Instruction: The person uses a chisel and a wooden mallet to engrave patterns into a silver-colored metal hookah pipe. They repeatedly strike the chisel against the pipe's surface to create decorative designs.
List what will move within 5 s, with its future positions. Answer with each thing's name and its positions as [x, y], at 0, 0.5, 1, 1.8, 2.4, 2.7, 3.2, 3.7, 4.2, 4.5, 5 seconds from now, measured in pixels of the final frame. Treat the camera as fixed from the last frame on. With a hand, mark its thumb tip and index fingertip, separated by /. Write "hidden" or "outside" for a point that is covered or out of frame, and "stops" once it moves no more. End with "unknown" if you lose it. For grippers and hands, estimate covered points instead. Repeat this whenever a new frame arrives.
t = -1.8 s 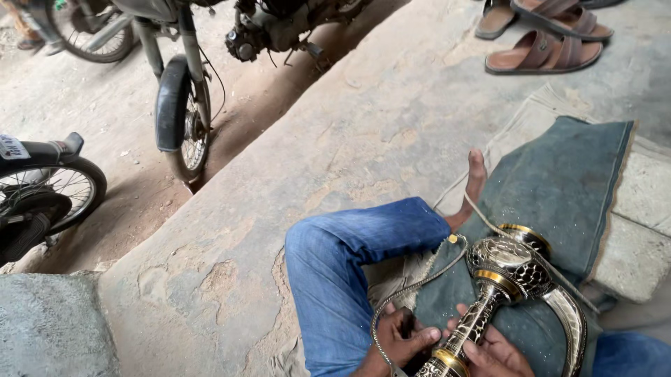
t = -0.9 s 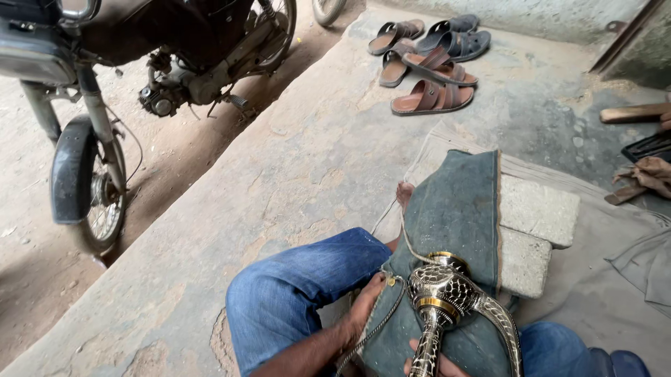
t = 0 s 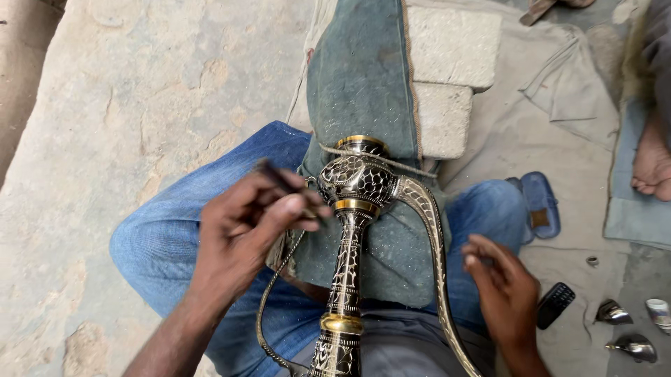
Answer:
small dark metal chisel: [285, 186] [391, 199] [407, 215] [412, 216] [412, 217] [412, 219] [412, 222] [414, 224] [410, 215] [394, 201] [393, 202]
wooden stick mallet: hidden hidden [537, 236] [482, 265] [472, 270] [478, 266] [487, 270] [476, 280] [536, 268] [534, 228] [473, 223]
left hand: [297, 203]/[304, 193] [386, 221]/[398, 193] [391, 229]/[409, 202] [386, 231]/[409, 199] [388, 231]/[409, 203] [381, 230]/[412, 201] [380, 235]/[411, 205] [380, 236]/[417, 210] [398, 232]/[417, 204] [384, 223]/[395, 199] [385, 224]/[393, 196]
right hand: [470, 264]/[470, 241] [435, 236]/[439, 211] [476, 314]/[491, 275] [489, 311]/[503, 283] [485, 317]/[501, 289] [478, 319]/[492, 293] [476, 325]/[494, 301] [472, 333]/[492, 305] [483, 312]/[492, 293] [505, 298]/[518, 245] [490, 268]/[497, 218]

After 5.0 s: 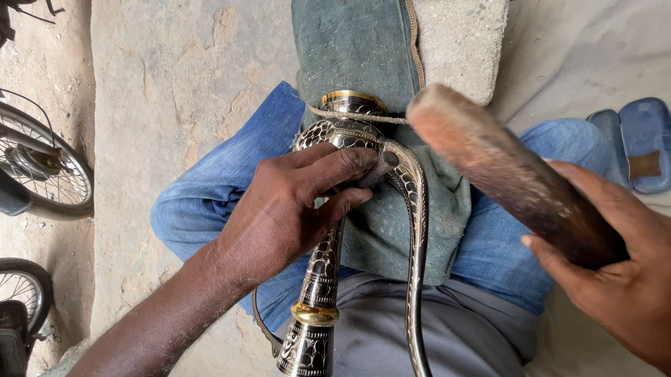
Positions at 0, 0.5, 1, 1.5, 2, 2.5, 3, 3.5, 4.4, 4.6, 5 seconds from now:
small dark metal chisel: [379, 170] [380, 168] [379, 170] [380, 167] [381, 166] [382, 170] [384, 172] [380, 176] [361, 177] [372, 178] [376, 180]
wooden stick mallet: [519, 178] [613, 135] [516, 180] [579, 143] [571, 141] [576, 146] [518, 180] [626, 155] [629, 237] [624, 229] [535, 185]
left hand: [369, 199]/[379, 161] [368, 199]/[381, 159] [368, 198]/[382, 158] [369, 197]/[383, 154] [369, 197]/[384, 157] [367, 197]/[383, 155] [367, 200]/[384, 161] [363, 202]/[379, 159] [353, 209]/[362, 172] [359, 207]/[375, 164] [358, 211]/[373, 164]
right hand: [538, 239]/[556, 171] [540, 232]/[550, 192] [545, 233]/[552, 183] [537, 234]/[559, 188] [535, 230]/[554, 180] [534, 233]/[552, 198] [538, 236]/[548, 188] [537, 245]/[539, 185] [553, 260]/[579, 200] [542, 260]/[566, 224] [527, 272]/[548, 230]

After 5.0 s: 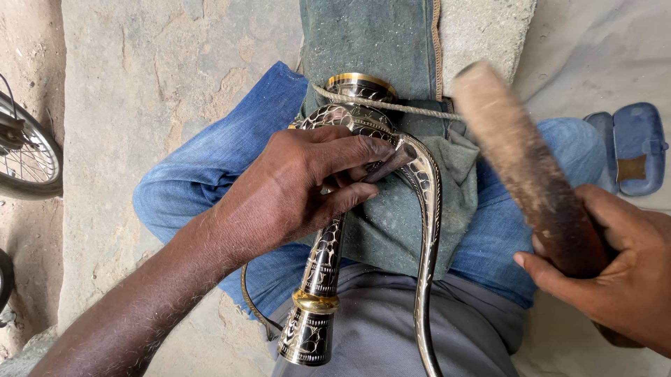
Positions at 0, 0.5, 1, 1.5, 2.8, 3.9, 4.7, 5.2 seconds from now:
small dark metal chisel: [389, 165] [393, 164] [394, 166] [395, 165] [399, 167] [344, 149] [345, 146] [346, 139]
wooden stick mallet: [535, 178] [521, 193] [511, 195] [624, 182] [626, 179] outside [585, 118] [656, 61]
left hand: [369, 196]/[387, 149] [373, 191]/[392, 145] [373, 192]/[397, 146] [372, 191]/[399, 146] [374, 192]/[402, 146] [349, 185]/[334, 133] [349, 181]/[338, 125] [350, 179]/[337, 123]
right hand: [522, 262]/[544, 222] [520, 258]/[541, 225] [524, 270]/[539, 238] [532, 240]/[552, 219] [528, 248]/[545, 234] [637, 247]/[657, 200] outside outside/[661, 93]

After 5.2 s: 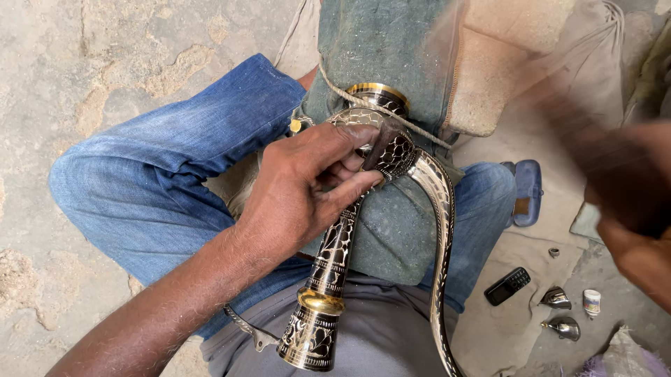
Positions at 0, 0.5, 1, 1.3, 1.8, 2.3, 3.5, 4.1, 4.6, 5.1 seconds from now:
small dark metal chisel: [379, 148] [380, 146] [363, 141] [335, 130] [348, 135] [350, 131] [344, 126] [346, 135] [340, 126] [333, 126]
wooden stick mallet: [582, 136] [588, 107] [626, 106] [534, 107] [506, 66] [632, 14] [561, 18] [518, 100] outside [632, 11]
left hand: [373, 184]/[376, 131] [373, 184]/[378, 130] [363, 178]/[359, 129] [350, 166]/[337, 124] [356, 173]/[346, 127] [357, 172]/[347, 123] [354, 167]/[343, 121] [353, 168]/[339, 123] [354, 164]/[338, 118] [354, 167]/[337, 125]
right hand: [594, 207]/[583, 158] [598, 206]/[580, 156] [599, 195]/[612, 178] [624, 184]/[613, 133] [631, 101]/[585, 62] [607, 124]/[586, 102] [588, 92]/[582, 79] [590, 122]/[592, 115] [576, 116]/[585, 111] [575, 123]/[591, 122]

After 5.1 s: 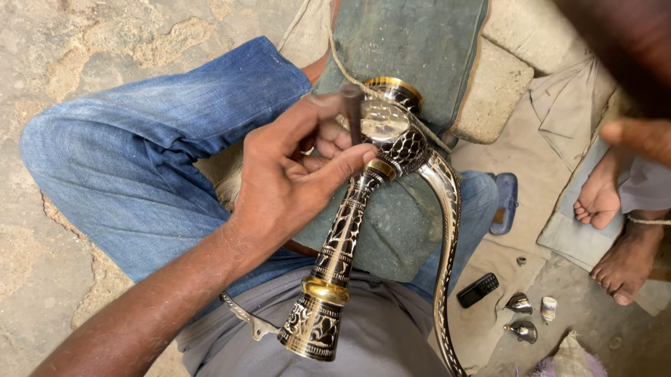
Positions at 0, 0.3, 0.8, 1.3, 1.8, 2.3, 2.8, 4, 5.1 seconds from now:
small dark metal chisel: [353, 115] [389, 138] [398, 141] [365, 121] [410, 160] [411, 161] [408, 161] [407, 157] [401, 155]
wooden stick mallet: [624, 47] [622, 201] [623, 159] [577, 165] [539, 187] [486, 171] [490, 160] [506, 144] [552, 155]
left hand: [368, 159]/[357, 115] [385, 176]/[385, 129] [389, 177]/[396, 127] [375, 165]/[375, 125] [404, 189]/[414, 149] [400, 192]/[415, 151] [398, 190]/[401, 162] [398, 189]/[397, 157] [395, 187]/[389, 152]
right hand: [564, 141]/[576, 142] [558, 184]/[574, 187] [547, 200]/[561, 179] [518, 219]/[540, 190] [480, 256]/[502, 217] [477, 232]/[487, 169] [483, 219]/[492, 159] [490, 209]/[493, 153] [493, 205]/[501, 159]

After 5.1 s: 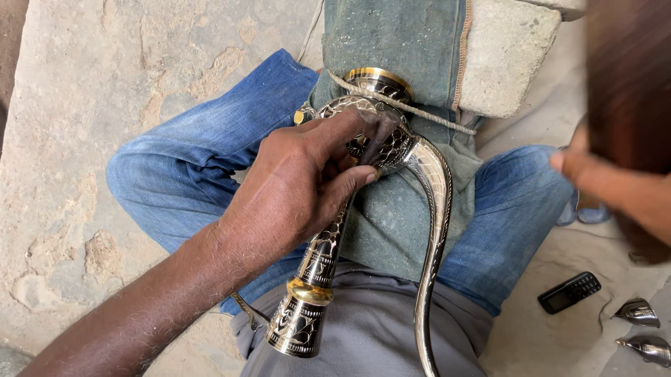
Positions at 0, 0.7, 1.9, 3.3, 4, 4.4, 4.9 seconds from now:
small dark metal chisel: [376, 141] [411, 193] [418, 205] [421, 201] [421, 200] [417, 178] [390, 146]
wooden stick mallet: [631, 105] [549, 250] [574, 290] [582, 281] [621, 278] [628, 296] [667, 157]
left hand: [374, 178]/[363, 141] [388, 209]/[436, 179] [384, 222]/[460, 200] [383, 217]/[442, 193] [384, 215]/[453, 186] [390, 196]/[436, 157] [372, 185]/[388, 126]
right hand: [547, 183]/[555, 123] [470, 296]/[490, 245] [497, 334]/[519, 317] [502, 332]/[524, 317] [503, 318]/[529, 292] [512, 318]/[539, 303] [568, 241]/[587, 207]

